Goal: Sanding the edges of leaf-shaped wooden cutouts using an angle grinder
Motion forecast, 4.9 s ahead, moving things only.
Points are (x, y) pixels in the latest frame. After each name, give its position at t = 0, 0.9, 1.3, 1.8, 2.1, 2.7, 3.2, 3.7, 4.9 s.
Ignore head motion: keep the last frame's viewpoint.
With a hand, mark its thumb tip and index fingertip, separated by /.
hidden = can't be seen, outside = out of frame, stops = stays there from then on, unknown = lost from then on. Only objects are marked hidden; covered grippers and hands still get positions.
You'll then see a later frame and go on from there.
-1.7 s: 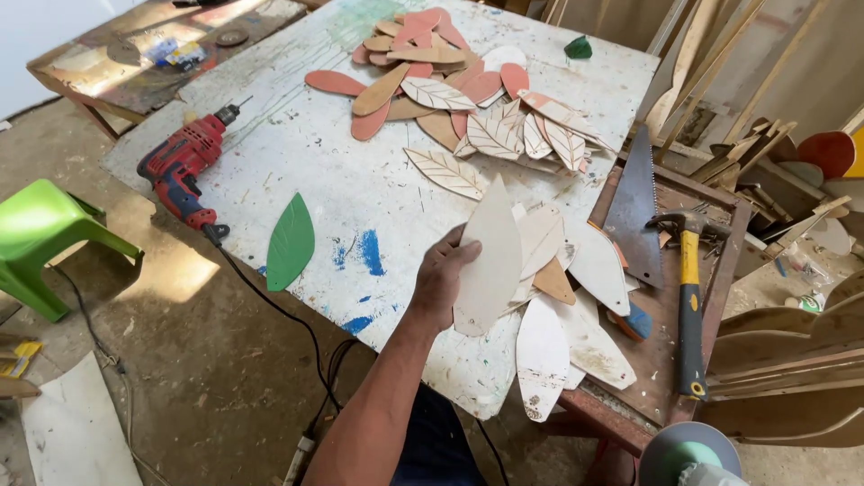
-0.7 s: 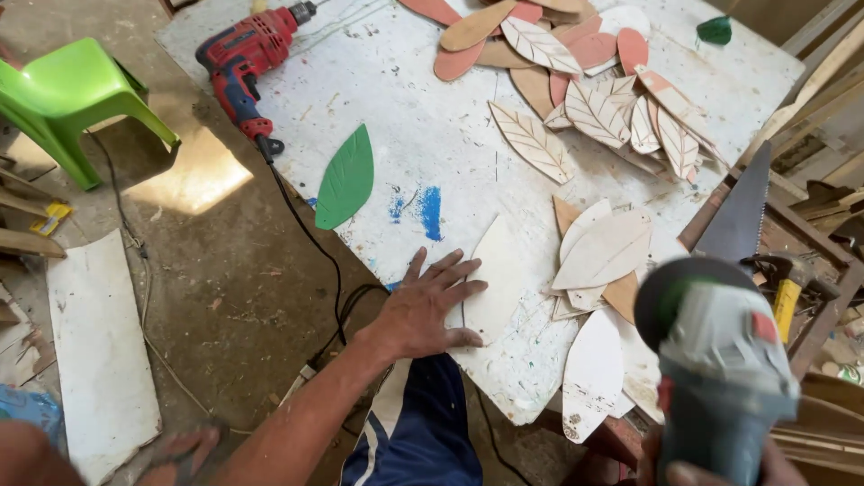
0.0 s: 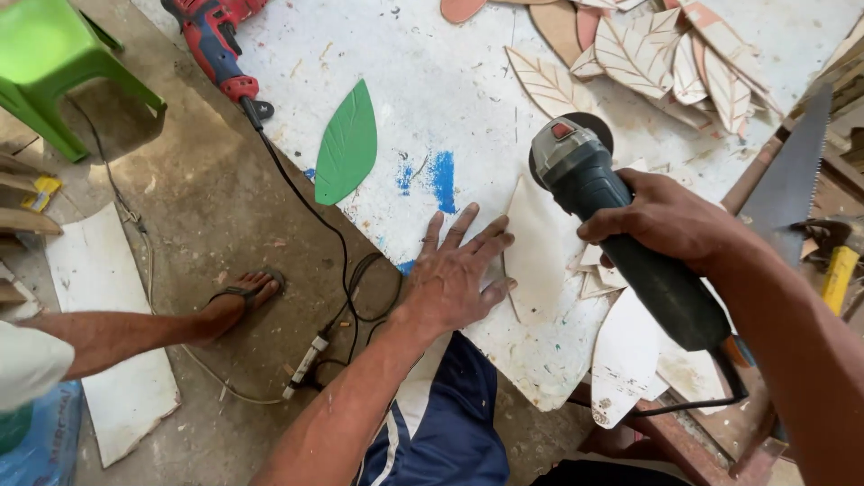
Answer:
angle grinder: (625, 232) (612, 227) (614, 234) (618, 246) (618, 256) (610, 295) (606, 324) (611, 354) hidden
left hand: (510, 282)/(511, 236) (510, 283)/(511, 237) (511, 284)/(510, 237) (513, 284)/(509, 239) (511, 286)/(505, 244) (514, 282)/(504, 220) (515, 280)/(503, 219) (516, 280)/(506, 220) (479, 218)/(478, 200)
right hand: (585, 232)/(590, 212) (573, 228)/(580, 211) (575, 236)/(576, 216) (575, 249)/(580, 230) (576, 259)/(583, 242) (572, 288)/(583, 272) (570, 318)/(580, 301) (578, 353)/(582, 320) unknown

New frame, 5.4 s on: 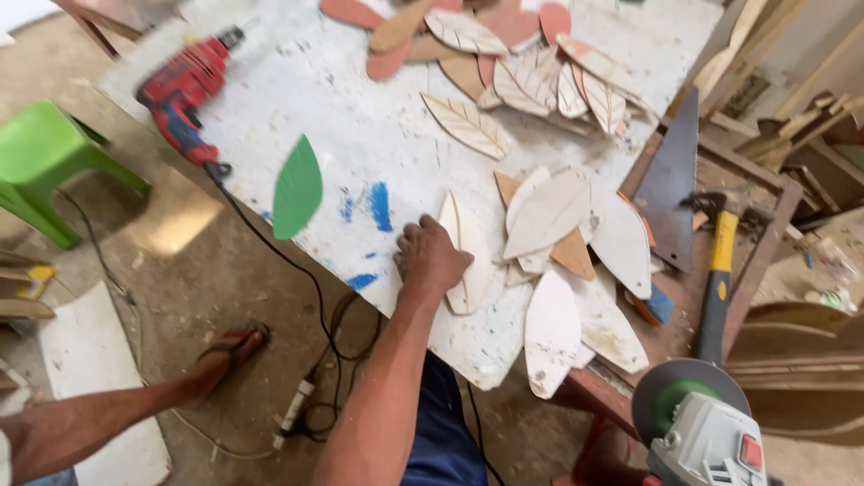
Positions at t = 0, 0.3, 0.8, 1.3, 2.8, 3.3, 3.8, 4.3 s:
angle grinder: hidden hidden (567, 375) (544, 381) (544, 401) (539, 399) (540, 368) (546, 411)
pale wooden leaf cutout: (464, 254) (479, 274) (488, 328) (483, 327) (479, 321) (476, 323) (479, 327) (472, 315)
left hand: (475, 256)/(429, 222) (463, 280)/(466, 256) (463, 339)/(463, 324) (460, 343)/(457, 326) (460, 338)/(457, 329) (460, 341)/(457, 328) (460, 349)/(457, 335) (454, 332)/(451, 322)

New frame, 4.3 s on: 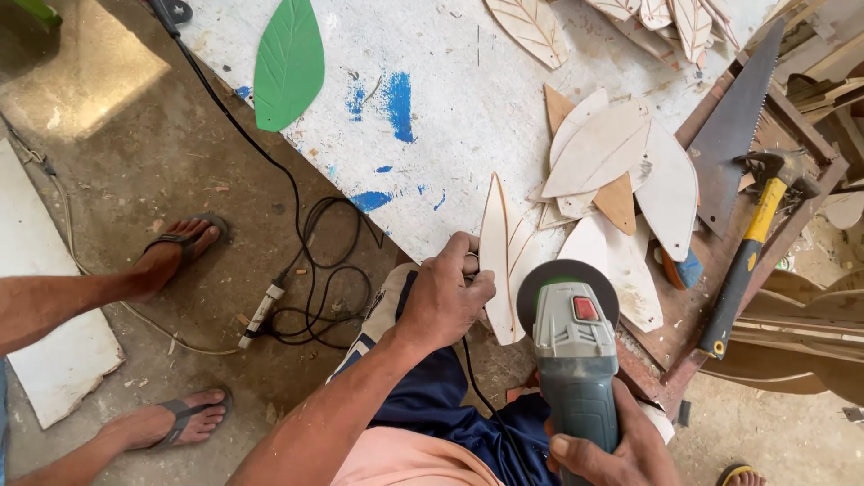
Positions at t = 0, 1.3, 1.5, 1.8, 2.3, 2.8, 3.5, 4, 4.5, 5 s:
angle grinder: (576, 371) (594, 377) (580, 387) (572, 385) (575, 377) (592, 359) (568, 387) (567, 376) (621, 364) (595, 318)
pale wooden leaf cutout: (506, 259) (509, 260) (511, 258) (513, 260) (512, 261) (516, 275) (499, 241) (494, 243) (502, 257) (493, 273)
left hand: (486, 277)/(482, 265) (490, 270)/(487, 259) (492, 273)/(486, 260) (490, 275)/(488, 260) (492, 281)/(487, 269) (494, 294)/(491, 280) (479, 262)/(470, 251) (475, 266)/(468, 253) (482, 240)/(477, 201) (474, 322)/(449, 300)
right hand: (553, 432)/(562, 382) (572, 445)/(583, 386) (562, 454)/(571, 397) (555, 451)/(563, 395) (551, 439)/(558, 392) (559, 399)/(565, 366) (548, 450)/(555, 396) (543, 430)/(544, 382) (585, 419)/(591, 380) (575, 368)/(576, 344)

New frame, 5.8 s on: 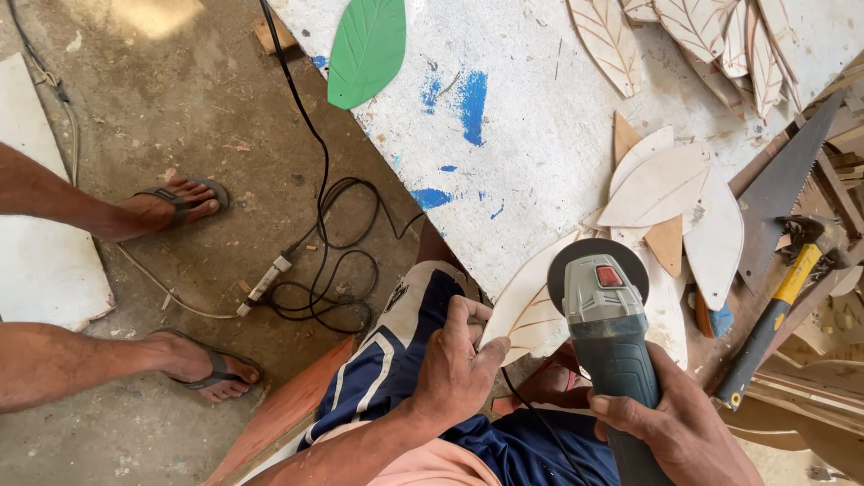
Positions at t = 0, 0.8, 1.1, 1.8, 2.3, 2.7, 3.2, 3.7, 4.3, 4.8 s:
angle grinder: (610, 346) (657, 331) (618, 376) (601, 377) (607, 345) (640, 357) (598, 386) (593, 381) (604, 339) (617, 379)
pale wooden leaf cutout: (533, 297) (542, 298) (544, 301) (541, 298) (535, 313) (543, 303) (548, 279) (544, 276) (535, 306) (547, 283)
left hand: (504, 341)/(488, 321) (504, 340)/(488, 324) (508, 334)/(491, 325) (510, 340)/(492, 330) (508, 338)/(492, 329) (507, 343)/(486, 358) (517, 329)/(493, 350) (517, 328)/(487, 351) (515, 330)/(487, 355) (506, 318)/(500, 348)
right hand: (592, 396)/(595, 368) (631, 380)/(629, 346) (605, 431)/(600, 377) (587, 429)/(583, 394) (586, 384)/(593, 363) (614, 411)/(612, 366) (581, 447)/(581, 403) (577, 439)/(579, 396) (584, 386)/(590, 347) (598, 442)/(596, 389)

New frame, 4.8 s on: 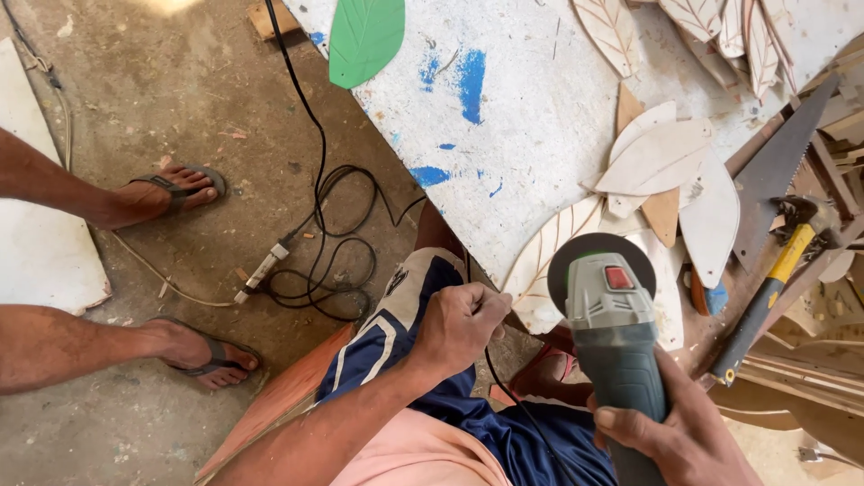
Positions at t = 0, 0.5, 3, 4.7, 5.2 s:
angle grinder: (617, 351) (588, 358) hidden hidden hidden
pale wooden leaf cutout: (548, 259) (548, 251) (596, 94) outside outside
pale wooden leaf cutout with pencil lines: (653, 158) (653, 158) (653, 158) (671, 98) (581, 199)
left hand: (508, 294)/(502, 324) (509, 297)/(494, 321) (706, 84)/(676, 97) (707, 24)/(688, 16) (509, 256)/(527, 251)
right hand: (599, 411)/(596, 362) (574, 411)/(577, 357) unknown

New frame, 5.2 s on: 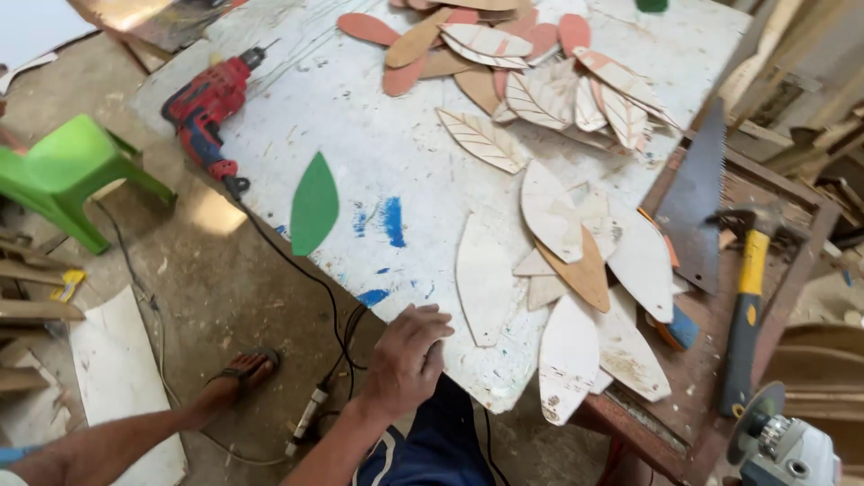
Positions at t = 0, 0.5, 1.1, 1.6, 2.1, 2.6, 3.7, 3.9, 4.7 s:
angle grinder: hidden (621, 378) (544, 242) (537, 238) (538, 240) (539, 258) (551, 348) (549, 364) (556, 430)
left hand: (441, 342)/(450, 333) (482, 323)/(472, 281) (472, 315)/(465, 262) (471, 315)/(463, 261) (473, 317)/(464, 263) (474, 320)/(463, 263) (468, 300)/(465, 265) stops

